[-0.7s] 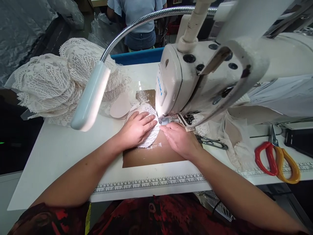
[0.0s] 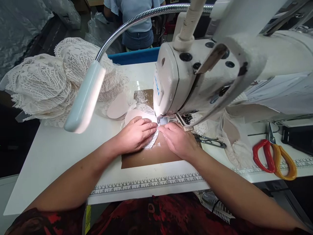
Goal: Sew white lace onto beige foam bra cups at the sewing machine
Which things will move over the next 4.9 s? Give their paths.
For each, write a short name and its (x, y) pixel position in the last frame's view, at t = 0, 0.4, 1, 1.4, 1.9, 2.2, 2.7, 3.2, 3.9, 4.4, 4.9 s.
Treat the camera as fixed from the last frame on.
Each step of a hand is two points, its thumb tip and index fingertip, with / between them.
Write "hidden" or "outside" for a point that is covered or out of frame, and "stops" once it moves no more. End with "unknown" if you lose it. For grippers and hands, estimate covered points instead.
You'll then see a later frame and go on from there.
white lace and beige foam bra cup: (142, 127) (142, 126) (142, 126) (142, 124) (141, 121) (140, 120) (139, 123) (142, 132) (143, 131) (143, 128) (141, 125)
beige teardrop foam pad: (118, 106) (118, 106) (118, 106) (118, 106) (118, 106) (118, 106) (110, 111) (108, 118) stops
left hand: (153, 137)/(159, 130) (154, 137)/(159, 127) (154, 136)/(158, 124) (154, 136)/(159, 128) (153, 132)/(159, 127) (153, 130)/(157, 123) (152, 137)/(151, 124) (156, 137)/(158, 129) (157, 140)/(159, 129) (155, 137)/(160, 127) (151, 134)/(158, 128)
right hand: (169, 134)/(158, 129) (168, 134)/(158, 129) (168, 142)/(158, 139) (168, 142)/(159, 140) (168, 134)/(159, 130) (168, 133)/(158, 127) (169, 133)/(161, 128) (165, 142)/(161, 139) (164, 143)/(161, 140) (165, 140)/(161, 136) (166, 140)/(160, 136)

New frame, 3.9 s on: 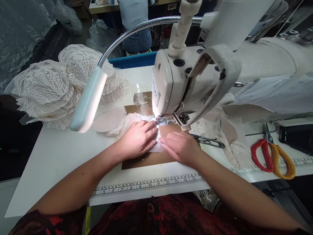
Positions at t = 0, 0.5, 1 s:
left hand: (157, 141)/(159, 130) (154, 138)/(159, 128) (150, 135)/(158, 129)

